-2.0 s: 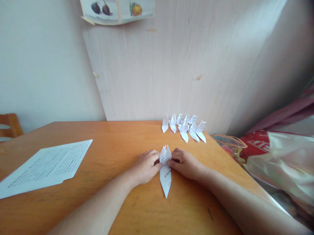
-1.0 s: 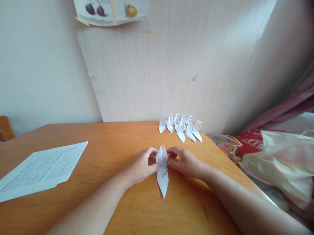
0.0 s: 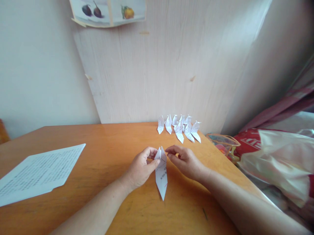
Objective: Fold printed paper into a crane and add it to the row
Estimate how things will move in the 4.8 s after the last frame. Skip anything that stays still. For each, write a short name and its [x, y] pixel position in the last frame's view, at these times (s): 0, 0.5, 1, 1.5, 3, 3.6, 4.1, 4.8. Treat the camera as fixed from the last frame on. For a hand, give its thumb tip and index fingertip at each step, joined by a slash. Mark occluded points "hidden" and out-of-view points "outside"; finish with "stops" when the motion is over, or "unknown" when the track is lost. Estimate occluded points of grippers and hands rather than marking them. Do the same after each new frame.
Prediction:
printed paper crane: [161, 172] [161, 173] [161, 173] [158, 176] [159, 183] stops
left hand: [161, 160]/[162, 155] [161, 158]/[161, 155] [161, 159]/[162, 156] [161, 159]/[162, 159] [166, 165]/[164, 169] [168, 165]/[165, 169] [168, 163]/[164, 168] [170, 162]/[165, 170]
right hand: [170, 156]/[165, 154] [168, 158]/[163, 157] [168, 158]/[163, 158] [165, 159]/[162, 162] [167, 162]/[165, 164] [169, 161]/[163, 158] [170, 161]/[165, 159] [171, 163]/[168, 163]

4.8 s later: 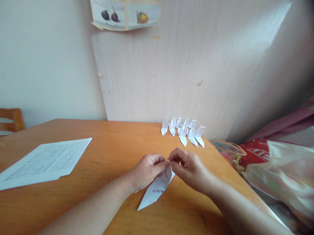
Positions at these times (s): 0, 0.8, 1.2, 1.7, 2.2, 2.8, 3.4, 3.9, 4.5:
printed paper crane: [159, 184] [159, 184] [159, 184] [159, 185] [158, 183] [157, 180] [157, 179] [156, 176] [154, 177]
left hand: [172, 163]/[166, 170] [172, 163]/[167, 170] [172, 162]/[168, 170] [172, 162]/[167, 170] [170, 162]/[165, 168] [168, 159]/[166, 162] [164, 155]/[163, 158] stops
right hand: [172, 164]/[170, 164] [175, 165]/[173, 164] [175, 164]/[173, 165] [175, 164]/[172, 165] [173, 162]/[172, 163] [171, 160]/[167, 161] [170, 162]/[161, 153] [172, 159]/[165, 152] [169, 158]/[166, 157]

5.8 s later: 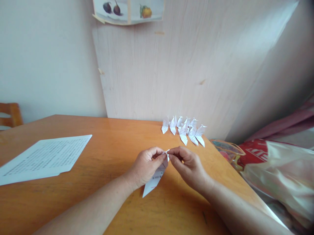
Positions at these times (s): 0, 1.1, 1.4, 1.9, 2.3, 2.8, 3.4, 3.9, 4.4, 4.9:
left hand: [168, 155]/[167, 159] [163, 151]/[166, 156] [163, 151]/[166, 156] [164, 150]/[166, 155] [164, 151]/[166, 154] [164, 151]/[166, 155] [164, 153]/[166, 155] [165, 153]/[166, 155] stops

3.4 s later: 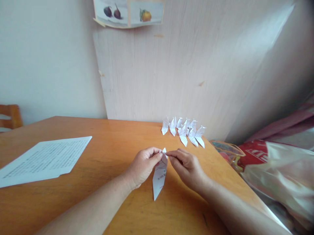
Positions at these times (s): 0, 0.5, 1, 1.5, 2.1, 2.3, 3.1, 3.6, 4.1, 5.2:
left hand: [164, 154]/[166, 157] [164, 154]/[166, 157] [165, 154]/[166, 158] [166, 156]/[167, 155] [161, 161]/[163, 158] [164, 160]/[165, 159] [166, 156]/[166, 157] [165, 155]/[166, 157] [165, 156]/[166, 159] [167, 159]/[167, 162]
right hand: [171, 158]/[164, 159] [171, 158]/[164, 157] [170, 158]/[165, 159] [173, 158]/[167, 159] [168, 160]/[166, 159] [168, 160]/[166, 161] [167, 161]/[164, 162] [170, 158]/[167, 158] [172, 156]/[172, 159] [171, 155]/[176, 160]

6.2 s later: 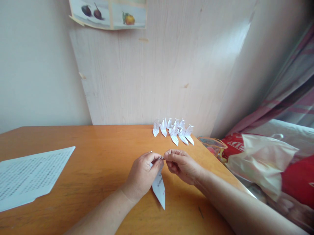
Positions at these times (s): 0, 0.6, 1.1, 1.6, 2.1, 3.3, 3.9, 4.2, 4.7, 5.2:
right hand: [165, 157]/[170, 161] [167, 154]/[169, 159] [167, 159]/[162, 156] [166, 159]/[165, 161] [164, 156]/[167, 162] [166, 157]/[168, 161] [166, 157]/[169, 161] stops

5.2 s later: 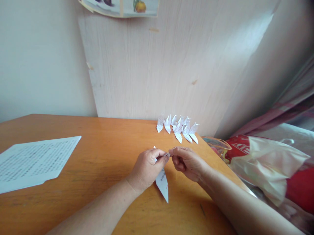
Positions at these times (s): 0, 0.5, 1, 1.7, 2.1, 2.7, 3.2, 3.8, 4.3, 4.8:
left hand: [169, 158]/[167, 163] [168, 157]/[167, 161] stops

